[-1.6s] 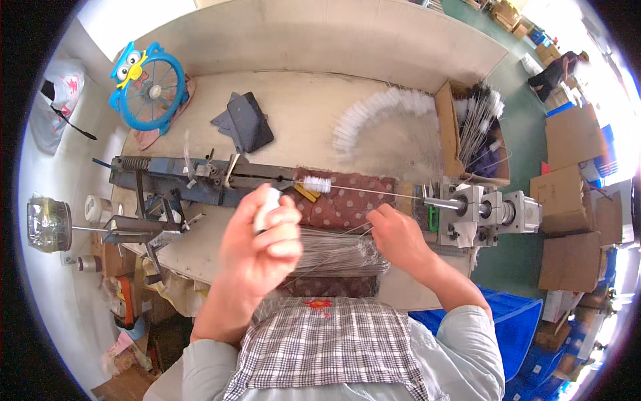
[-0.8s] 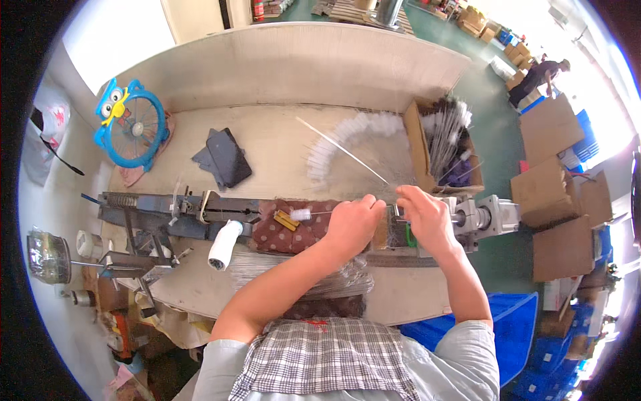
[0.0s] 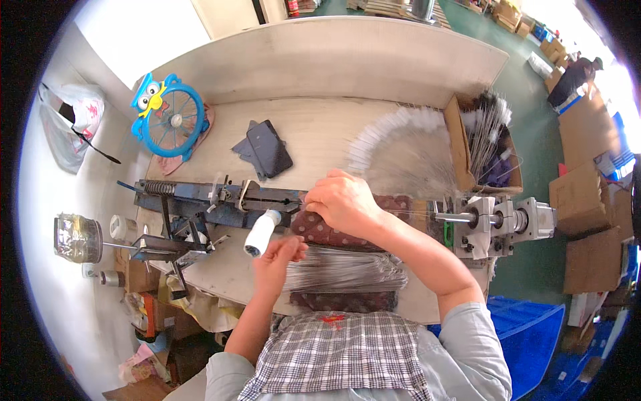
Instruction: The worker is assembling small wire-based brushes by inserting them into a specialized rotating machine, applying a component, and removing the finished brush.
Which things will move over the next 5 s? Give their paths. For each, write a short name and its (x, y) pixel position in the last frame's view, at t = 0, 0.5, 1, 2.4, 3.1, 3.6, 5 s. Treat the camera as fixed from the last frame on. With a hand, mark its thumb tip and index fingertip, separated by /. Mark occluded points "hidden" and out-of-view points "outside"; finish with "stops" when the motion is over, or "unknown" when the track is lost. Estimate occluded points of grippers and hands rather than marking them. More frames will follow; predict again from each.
white-wrapped clamp lever: (262, 233) (312, 238) (297, 233) (305, 237) stops
grooved brass block: hidden hidden hidden (371, 208) (321, 197) (327, 208) hidden
wire brush stem: (386, 211) (369, 214) (354, 210) stops
white bristle tuft: hidden hidden hidden (359, 209) (321, 204) stops
left hand: (292, 243)/(300, 243) (315, 230)/(307, 243) (312, 237)/(300, 232) (356, 215)/(363, 216) (317, 209)/(329, 212) (299, 205)/(325, 204) (320, 212)/(325, 205)
right hand: (312, 209)/(313, 205) (314, 209)/(315, 205) (323, 221)/(324, 211) (381, 210)/(379, 200) (332, 200)/(335, 193) (325, 214)/(327, 200) (337, 215)/(333, 201)

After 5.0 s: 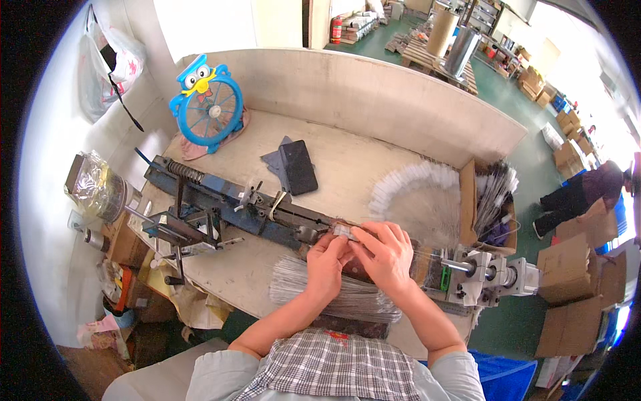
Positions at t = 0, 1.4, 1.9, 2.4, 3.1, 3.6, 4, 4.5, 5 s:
white-wrapped clamp lever: (330, 258) (330, 258) (330, 258) (330, 258) (330, 258) (330, 258) (330, 258) (340, 264) (310, 255)
grooved brass block: hidden hidden (348, 225) (345, 232) (340, 241) stops
wire brush stem: hidden hidden hidden hidden hidden hidden (382, 289) (399, 290) (396, 274)
white bristle tuft: (344, 232) (345, 233) (343, 231) (346, 231) (371, 236) stops
left hand: (340, 237)/(345, 232) (325, 233)/(339, 232) (335, 234)/(342, 230) (340, 235)/(344, 230) (315, 231)/(341, 230) (193, 257)/(202, 259) (171, 265)/(179, 265) (339, 255)/(340, 256) (354, 272)/(367, 281)
right hand: (357, 244)/(358, 231) (347, 241)/(348, 228) (350, 241)/(351, 231) (356, 244)/(357, 231) (375, 252)/(376, 245) (386, 287)/(386, 282) (392, 301)/(395, 296) (415, 303)/(412, 299) (506, 272)/(504, 262)

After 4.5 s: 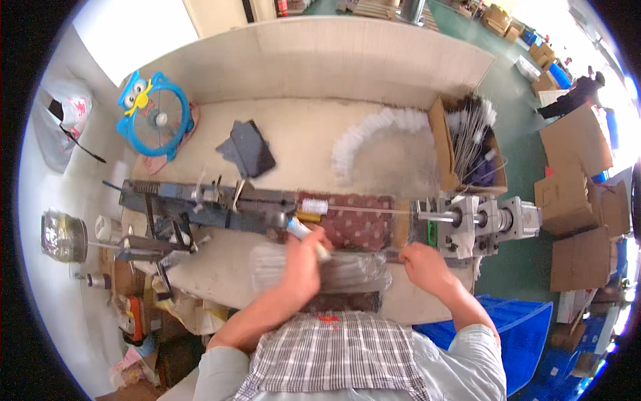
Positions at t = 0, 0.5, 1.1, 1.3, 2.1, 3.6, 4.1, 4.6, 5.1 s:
white-wrapped clamp lever: (309, 239) (274, 237) (274, 237) (274, 237) (300, 233) (290, 232) stops
grooved brass block: (309, 217) (309, 217) (309, 217) (309, 217) (309, 217) (329, 204) (351, 214) (313, 197) (314, 206)
wire brush stem: (386, 253) (373, 235) (355, 211) (348, 203) (374, 205) (337, 203) stops
white bristle tuft: hidden hidden hidden hidden hidden hidden (334, 200) (308, 199) (308, 202)
left hand: (309, 229)/(311, 230) (322, 246)/(339, 253) (385, 194)/(386, 184) (374, 226)/(374, 213) (304, 228)/(298, 243) (278, 238)/(286, 239) (329, 210)/(337, 210) (302, 206)/(313, 212) (283, 205)/(306, 202)
right hand: (406, 264)/(402, 260) (497, 219)/(493, 209) (407, 207)/(405, 202) (376, 211)/(375, 205) (297, 205)/(302, 201) (342, 212)/(340, 201) (362, 218)/(363, 206) (318, 201)/(319, 195) (311, 211)/(311, 193)

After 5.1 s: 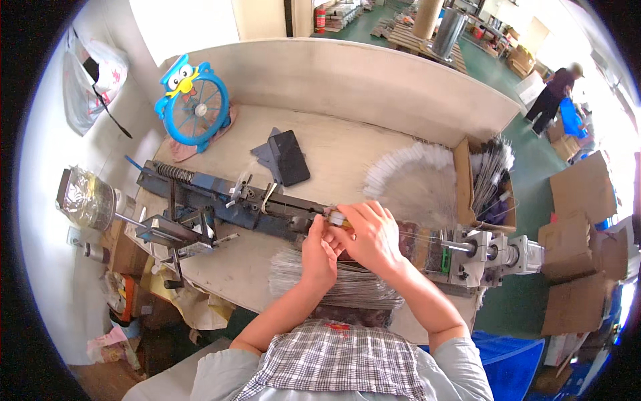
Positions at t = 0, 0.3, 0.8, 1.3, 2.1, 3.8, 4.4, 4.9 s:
white-wrapped clamp lever: (321, 244) (321, 244) (321, 244) (321, 244) (321, 244) (321, 244) (321, 244) (281, 236)
wire brush stem: hidden hidden hidden hidden hidden hidden (370, 263) (392, 212)
white bristle tuft: (337, 218) (338, 216) (336, 221) (335, 218) (341, 221) (363, 222) stops
left hand: (315, 217)/(337, 217) (333, 223)/(337, 220) (332, 224)/(334, 219) (331, 222)/(338, 218) (318, 221)/(336, 217) (215, 250)/(225, 246) (253, 253)/(262, 246) (277, 230)/(307, 247)
right hand: (343, 226)/(345, 210) (348, 229)/(347, 217) (343, 231)/(340, 218) (351, 230)/(349, 217) (346, 230)/(350, 211) (367, 263)/(373, 262) (393, 272)/(389, 267) (444, 263)/(439, 252)

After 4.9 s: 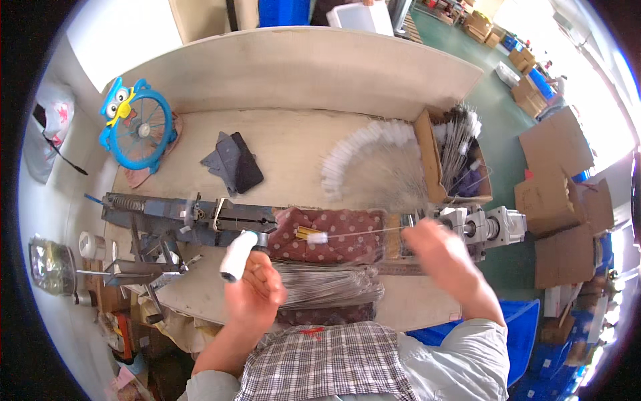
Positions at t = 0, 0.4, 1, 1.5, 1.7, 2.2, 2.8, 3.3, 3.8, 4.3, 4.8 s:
white-wrapped clamp lever: (238, 255) (231, 251) (231, 251) (285, 253) (287, 255) (271, 248) (276, 254) (276, 254) (276, 254) (276, 254) hidden
grooved brass block: (306, 233) (306, 233) (306, 233) (306, 233) (306, 233) (306, 233) (306, 233) (310, 231) (316, 257) (355, 226) (297, 212)
wire brush stem: (354, 202) (366, 147) (307, 225) (357, 224) (359, 225) (334, 227) (334, 227) (334, 227) (334, 227) (334, 227) hidden
white bristle tuft: hidden hidden hidden hidden hidden hidden hidden (193, 262) (267, 267) (334, 227) (294, 218)
left hand: (234, 247)/(268, 260) (375, 225)/(377, 215) (319, 268)/(322, 266) (291, 247)/(282, 258) (288, 244)/(287, 253) (288, 255)/(277, 250) (222, 280)/(215, 271) (191, 267)/(199, 266) (257, 272)/(262, 276) (331, 231)/(337, 229) (293, 227)/(303, 227)
right hand: (419, 249)/(412, 239) (412, 206)/(410, 198) (322, 228)/(322, 225) (286, 225)/(288, 221) (289, 226)/(290, 219) (341, 233)/(330, 224) (370, 168)/(366, 159) (314, 223)/(316, 212) (323, 260)/(321, 247) (364, 228)/(359, 217) (307, 215)/(308, 208)

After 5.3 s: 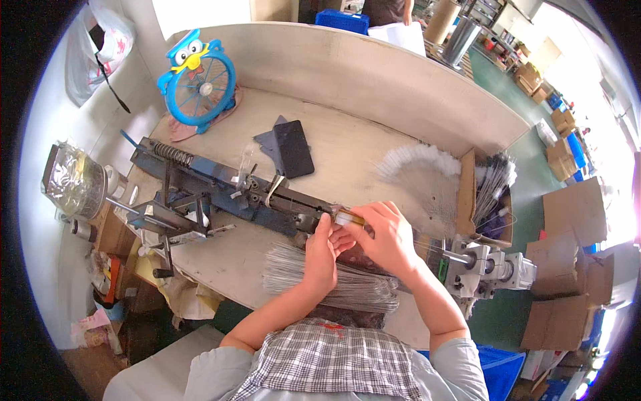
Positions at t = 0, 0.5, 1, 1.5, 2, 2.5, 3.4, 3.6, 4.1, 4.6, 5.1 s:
white-wrapped clamp lever: (316, 244) (316, 244) (316, 244) (316, 244) (316, 244) (316, 244) (316, 244) (316, 244) (316, 244) (316, 244) (291, 234)
black crank handle: (162, 273) (162, 273) (162, 273) (162, 273) (162, 273) (162, 273) (162, 273) (162, 273) (146, 258) (169, 275) (169, 275)
grooved brass block: (354, 218) hidden hidden hidden hidden hidden (343, 228) stops
wire brush stem: hidden hidden hidden hidden hidden hidden hidden hidden hidden (376, 273) (398, 274)
white bristle tuft: (343, 218) (350, 218) (348, 222) (348, 221) (355, 225) (347, 223) (375, 227) stops
left hand: (325, 215)/(348, 221) (335, 223)/(341, 220) (336, 223)/(341, 218) (341, 224)/(345, 218) (336, 224)/(341, 219) (342, 224)/(345, 217) (307, 219)/(337, 217) (309, 236)/(321, 231) (136, 254)/(145, 255) (251, 249)/(257, 244) (284, 220)/(313, 241)
right hand: (351, 227)/(354, 214) (352, 233)/(352, 218) (352, 235)/(352, 220) (357, 231)/(357, 219) (355, 233)/(356, 220) (354, 233)/(354, 218) (373, 240)/(374, 232) (376, 250)/(376, 240) (371, 278)/(372, 276) (394, 276)/(393, 272) (433, 278)/(430, 268)

